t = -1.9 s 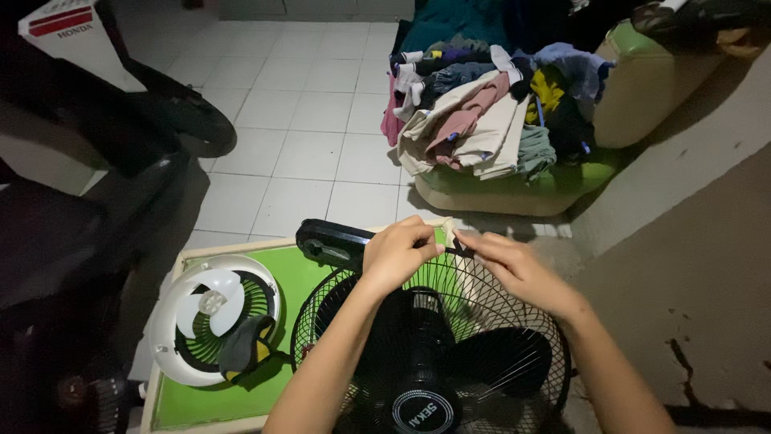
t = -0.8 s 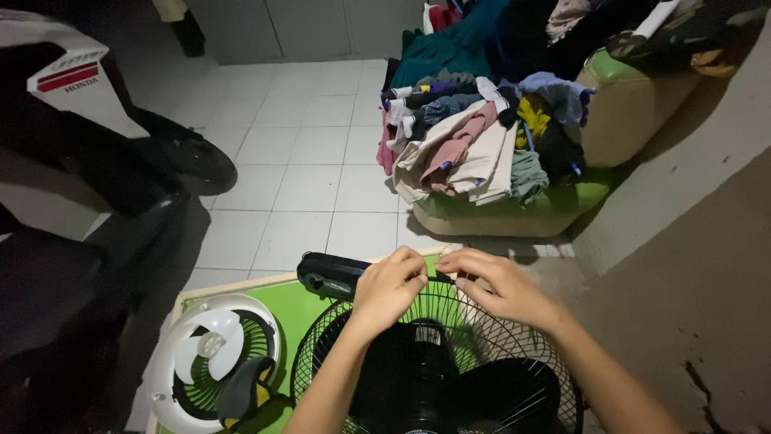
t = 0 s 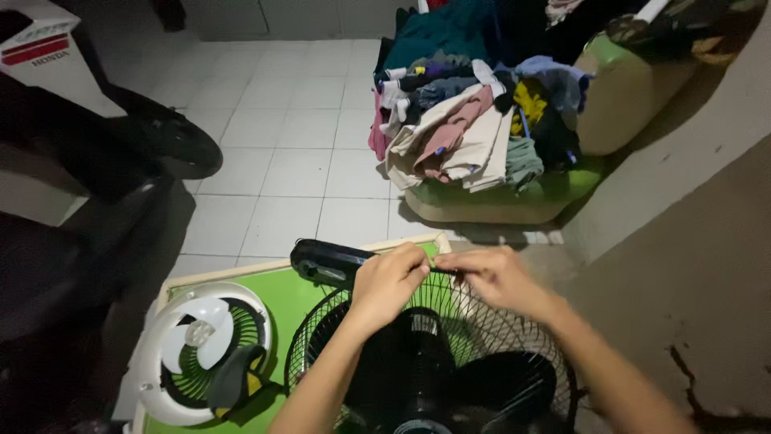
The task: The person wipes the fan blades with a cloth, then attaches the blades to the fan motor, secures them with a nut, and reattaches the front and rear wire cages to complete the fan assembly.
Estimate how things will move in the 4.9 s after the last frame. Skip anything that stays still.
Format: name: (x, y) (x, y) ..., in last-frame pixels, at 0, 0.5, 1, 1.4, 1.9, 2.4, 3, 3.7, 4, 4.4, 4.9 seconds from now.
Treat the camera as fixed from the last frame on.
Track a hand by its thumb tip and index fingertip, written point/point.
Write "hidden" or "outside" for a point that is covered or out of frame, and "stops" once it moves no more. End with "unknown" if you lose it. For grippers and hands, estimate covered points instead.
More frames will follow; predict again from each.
black fan with wire cage: (424, 368) (424, 367) (428, 366) (429, 365) (428, 365) (435, 359) (433, 334) (430, 320) (442, 322) (440, 322) (432, 332)
left hand: (426, 268)/(423, 268) (425, 270)/(419, 267) (431, 275)/(429, 269) (430, 273)/(428, 266) (421, 263)/(416, 261) (343, 344)/(300, 318) (330, 373)/(318, 348) (326, 344)/(304, 318) (344, 346)/(320, 309) (382, 380)/(320, 302) (395, 386)/(365, 326)
right hand: (474, 275)/(444, 262) (445, 264)/(435, 283) (448, 266)/(429, 271) (447, 266)/(420, 269) (532, 273)/(501, 264) (568, 397)/(563, 339) (562, 331)/(551, 323) (559, 277)/(548, 282) (549, 294)/(527, 301) (546, 306)/(531, 318) (524, 323)/(519, 309)

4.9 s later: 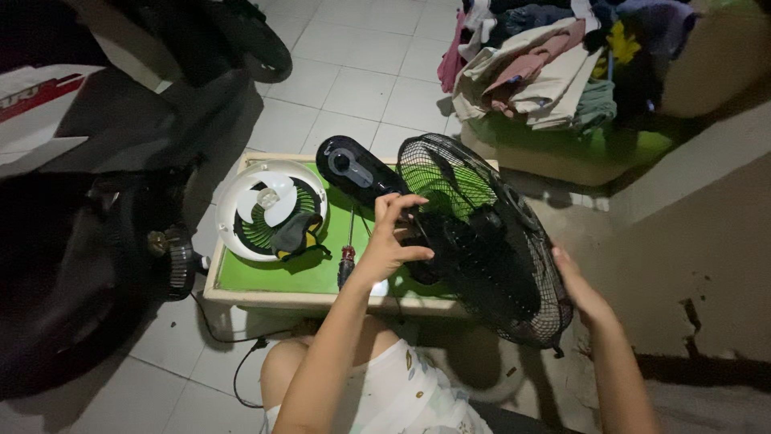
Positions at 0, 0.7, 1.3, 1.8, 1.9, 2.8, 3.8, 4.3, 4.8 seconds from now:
left hand: (436, 257)/(422, 203) (435, 257)/(423, 201) (435, 264)/(420, 206) (430, 267)/(416, 219) (429, 266)/(417, 220) (426, 267)/(420, 219) (437, 283)/(421, 245) (445, 291)/(432, 243) (449, 293)/(463, 276)
right hand: (557, 250)/(554, 244) (449, 310)/(487, 253) (459, 303)/(483, 252) (459, 308)/(481, 256) (459, 310)/(482, 257) (458, 306)/(486, 261) (458, 309)/(483, 256) stops

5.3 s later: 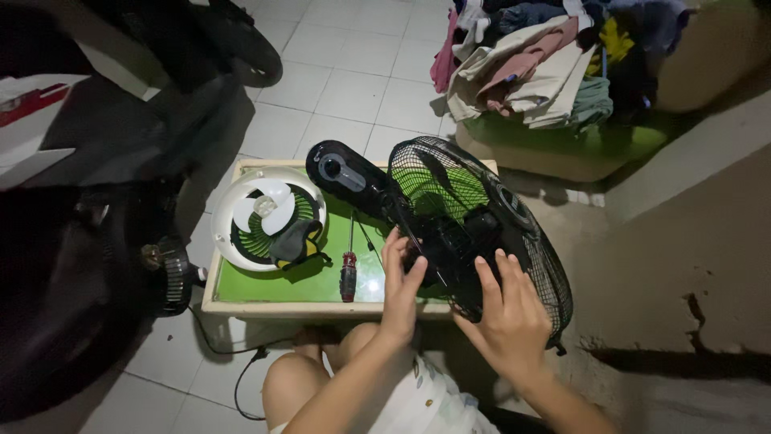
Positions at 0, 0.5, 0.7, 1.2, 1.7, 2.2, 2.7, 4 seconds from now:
left hand: (420, 260)/(408, 238) (420, 255)/(425, 234) (419, 251)/(423, 240) (422, 252)/(421, 237) (421, 251)/(421, 239) (432, 274)/(421, 236) (444, 291)/(421, 236) (443, 292)/(420, 248)

